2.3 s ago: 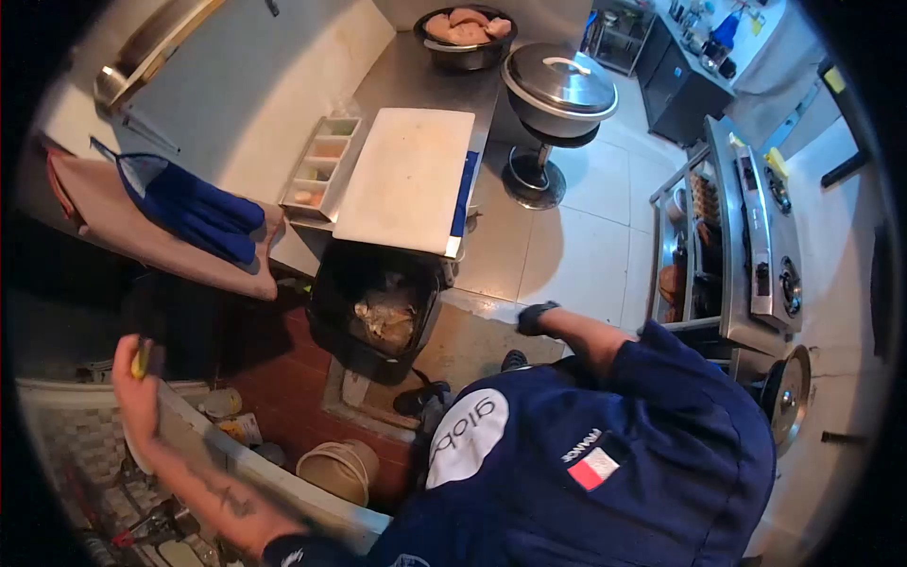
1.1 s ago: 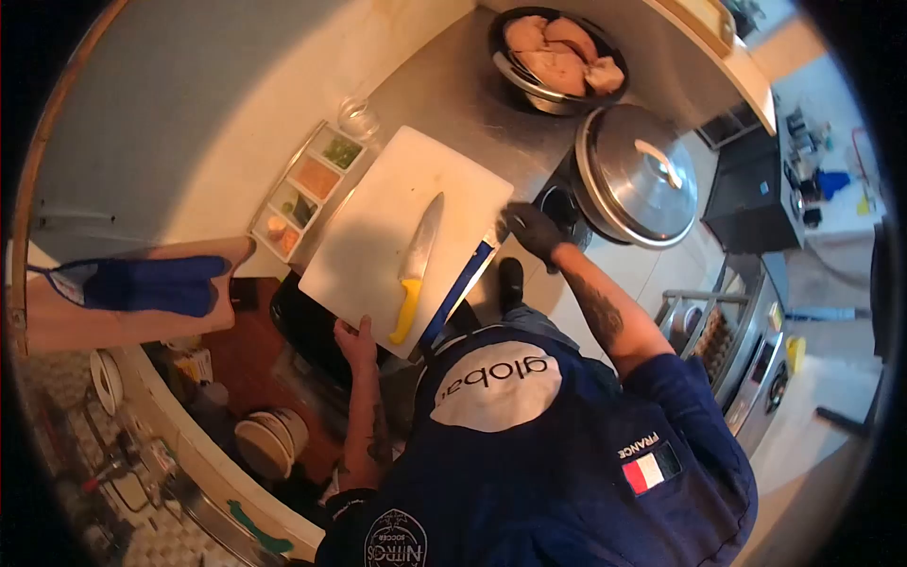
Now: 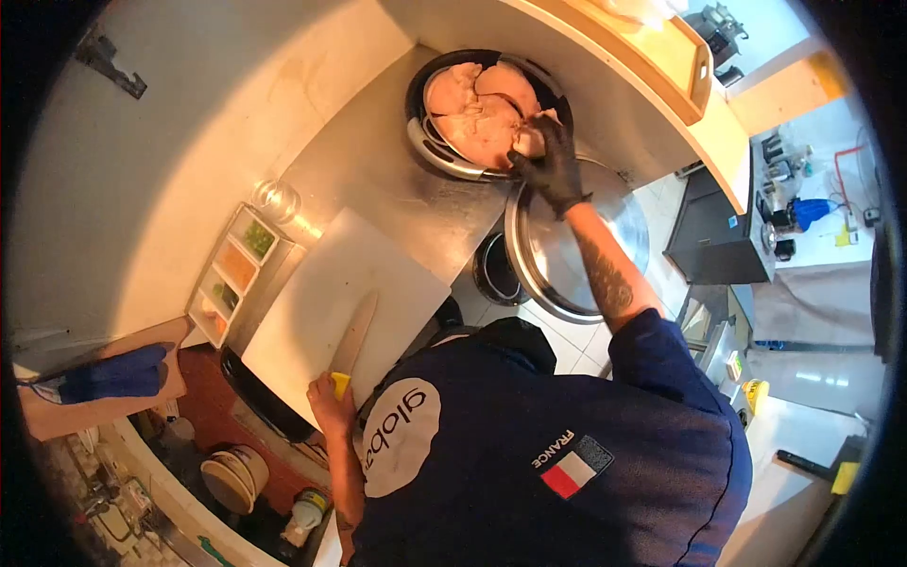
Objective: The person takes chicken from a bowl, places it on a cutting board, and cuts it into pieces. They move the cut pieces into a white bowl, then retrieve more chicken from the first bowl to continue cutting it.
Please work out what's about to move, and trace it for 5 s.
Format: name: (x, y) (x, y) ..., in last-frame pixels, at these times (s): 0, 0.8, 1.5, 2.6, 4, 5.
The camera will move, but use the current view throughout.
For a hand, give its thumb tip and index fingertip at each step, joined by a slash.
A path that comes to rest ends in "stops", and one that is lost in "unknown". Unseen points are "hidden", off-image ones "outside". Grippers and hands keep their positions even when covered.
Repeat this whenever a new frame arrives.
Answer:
yellow-handled knife: (350, 349) (340, 339) (340, 333) (411, 248) (474, 192) (292, 381)
large chunk of chicken: (533, 137) (541, 126) (534, 128) (533, 129) (524, 116) (358, 289)
left hand: (348, 392)/(327, 373) (351, 390)/(331, 376) (354, 381)/(334, 371) (384, 301)/(378, 280) (451, 236)/(445, 221) (293, 421)/(292, 412)
right hand: (509, 161)/(528, 128) (539, 75)/(546, 90) (536, 148)/(531, 117) (537, 139)/(531, 105) (520, 118)/(516, 84) (350, 283)/(360, 268)

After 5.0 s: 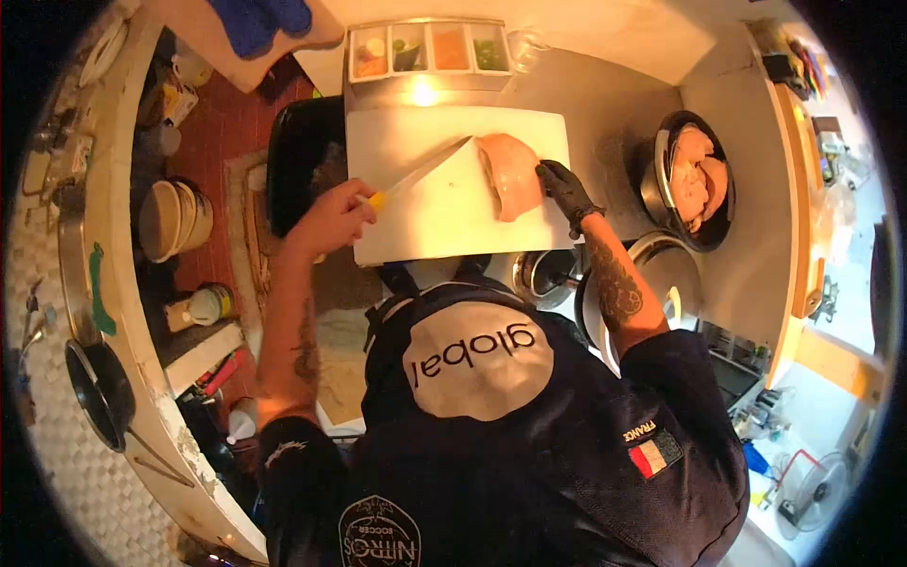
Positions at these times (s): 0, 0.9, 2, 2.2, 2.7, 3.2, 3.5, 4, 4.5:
yellow-handled knife: (414, 176) (402, 164) (493, 165) (490, 170) (477, 182) (446, 195) (384, 129) (430, 205) (350, 242)
large chunk of chicken: (510, 174) (487, 184) (494, 184) (495, 184) (494, 185) (499, 186) (499, 188) (501, 187) (515, 193)
left hand: (374, 210)/(376, 202) (370, 201)/(365, 188) (457, 197)/(449, 195) (459, 198)/(448, 195) (448, 217)/(434, 206) (410, 230)/(397, 222) (348, 168)/(333, 166) (394, 244)/(383, 234) (327, 290)/(317, 288)
right hand: (536, 165)/(536, 163) (493, 184)/(531, 160) (486, 178)/(526, 158) (485, 179)/(525, 158) (489, 180)/(525, 158) (494, 183)/(529, 160) (490, 188)/(528, 159) (484, 218)/(492, 173) (521, 258)/(560, 201)

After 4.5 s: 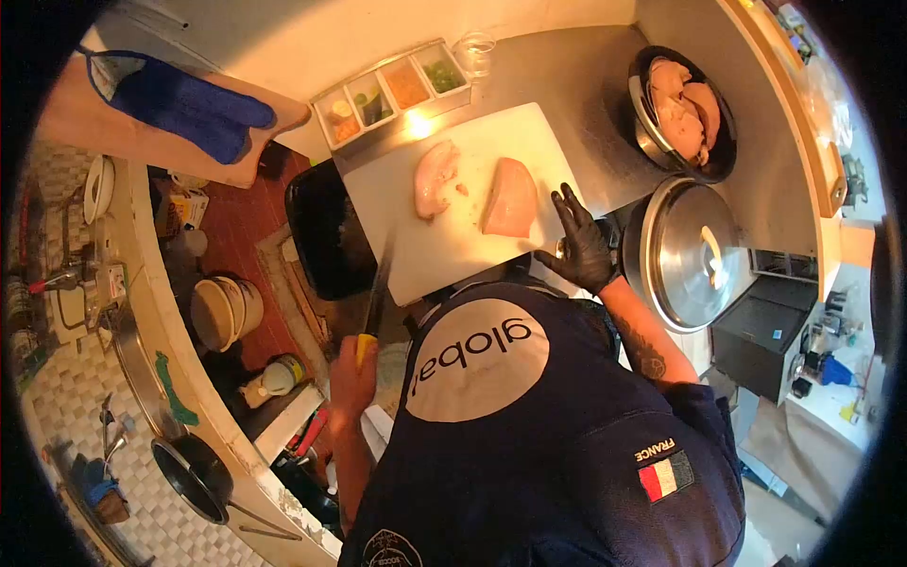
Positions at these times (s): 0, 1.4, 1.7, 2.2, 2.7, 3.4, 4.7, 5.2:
yellow-handled knife: (378, 293) (474, 221) (481, 211) (490, 194) (485, 202) (480, 208) (482, 227) (487, 218)
left hand: (370, 340)/(362, 340) (455, 275)/(442, 268) (459, 262)/(448, 259) (468, 240)/(458, 233) (462, 246)/(456, 237) (457, 255)/(453, 246) (467, 274)/(451, 274) (472, 268)/(457, 266)
right hand: (537, 256)/(553, 190) (497, 196)/(514, 173) (496, 196)/(513, 174) (492, 199)/(513, 171) (490, 202)/(512, 168) (493, 202)/(513, 166) (502, 196)/(515, 176) (501, 195)/(514, 178)

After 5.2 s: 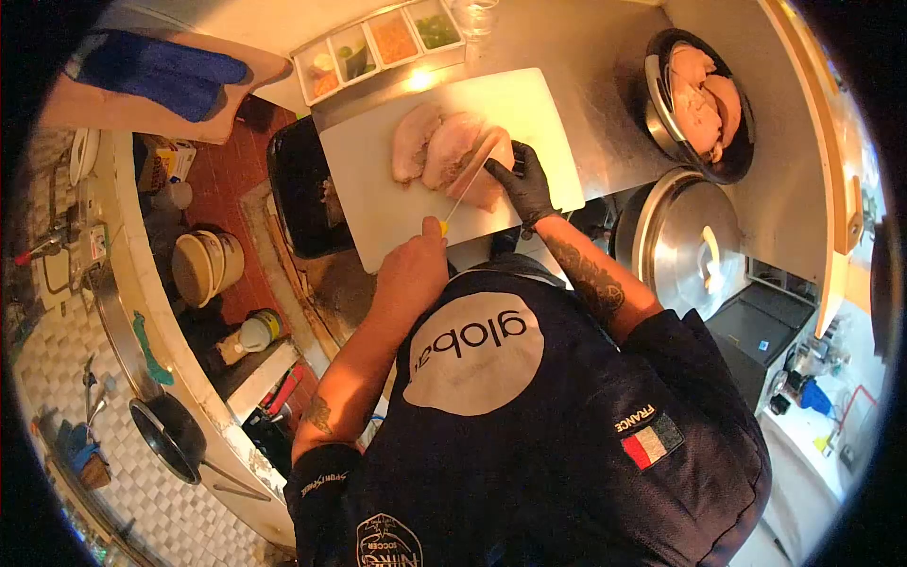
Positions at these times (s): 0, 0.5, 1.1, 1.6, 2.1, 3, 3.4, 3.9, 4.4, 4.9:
yellow-handled knife: (466, 189) (488, 152) (478, 162) (465, 183) (464, 185) (405, 173) (466, 194) (472, 195) (483, 169) (479, 177)
left hand: (444, 243)/(429, 239) (460, 203)/(451, 196) (450, 215)/(443, 207) (444, 229)/(435, 221) (438, 237)/(433, 230) (394, 221)/(378, 220) (448, 249)/(433, 246) (448, 252)/(437, 252) (466, 215)/(453, 211) (467, 226)/(453, 222)

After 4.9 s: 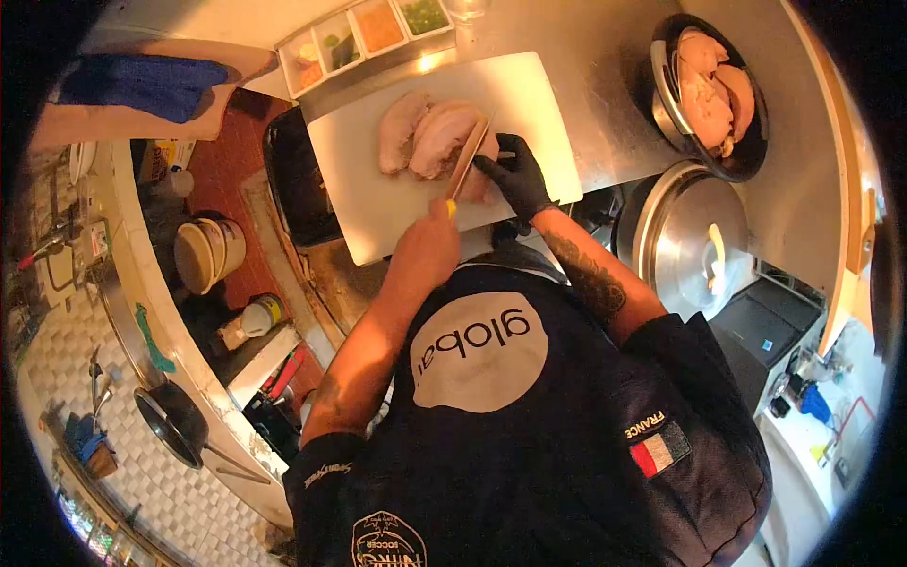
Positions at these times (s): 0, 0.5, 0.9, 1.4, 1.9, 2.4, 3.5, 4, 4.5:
yellow-handled knife: (466, 170) (460, 192) (462, 180) (390, 180) (342, 228) (334, 228) (374, 214) (475, 211) (464, 186)
large chunk of chicken: (478, 162) (483, 162) (492, 164) (538, 145) (528, 134) (528, 134) (525, 121) (544, 97) (519, 161)
chicken slice: hidden (461, 153) (461, 153) (461, 153) (452, 162) (467, 148) (434, 141) stops
left hand: (452, 222)/(438, 216) (452, 229)/(437, 223) (440, 231)/(427, 223) (399, 240)/(395, 248) (365, 271)/(368, 277) (357, 271)/(359, 277) (386, 262)/(375, 263) (443, 254)/(436, 235) (440, 238)/(434, 222)
right hand: (478, 159)/(494, 140) (481, 160)/(494, 140) (481, 163)/(497, 137) (533, 138)/(540, 118) (469, 167)/(451, 135) (474, 163)/(474, 132) (511, 140)/(541, 117) (537, 113)/(548, 76) (530, 174)/(532, 136)

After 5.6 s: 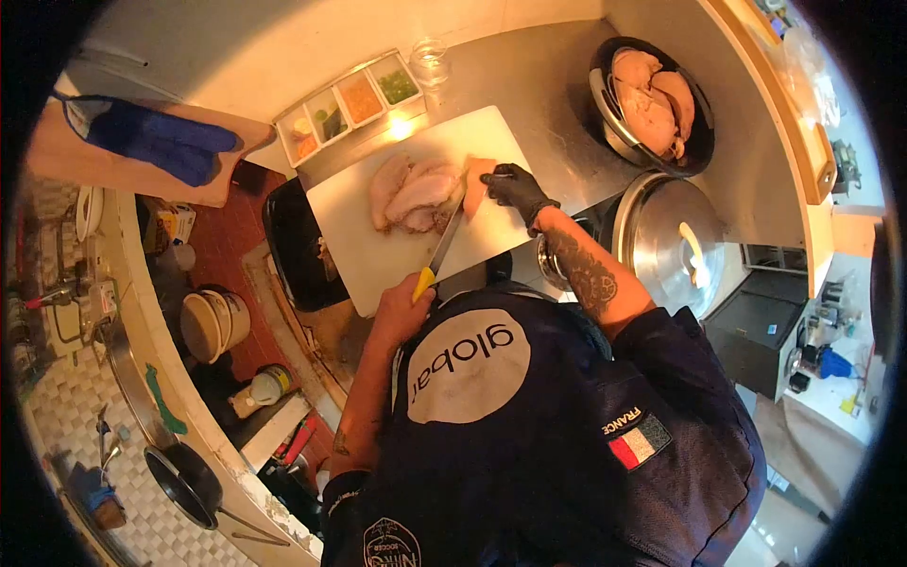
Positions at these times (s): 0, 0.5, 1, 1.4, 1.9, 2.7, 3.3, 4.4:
yellow-handled knife: (444, 247) (438, 234) (455, 209) (461, 183) (462, 202) (465, 217) (474, 201) (364, 225)
left hand: (432, 291)/(424, 280) (431, 288)/(421, 278) (452, 265)/(439, 259) (454, 233)/(441, 235) (455, 245)/(440, 246) (456, 266)/(440, 266) (471, 237)/(457, 233) (392, 287)/(366, 274)
right hand: (482, 179)/(489, 172) (471, 171)/(484, 156) (470, 170)/(478, 160) (470, 171)/(479, 165) (474, 174)/(482, 163) (485, 179)/(493, 165) (489, 181)/(493, 165) (523, 172)/(520, 165)

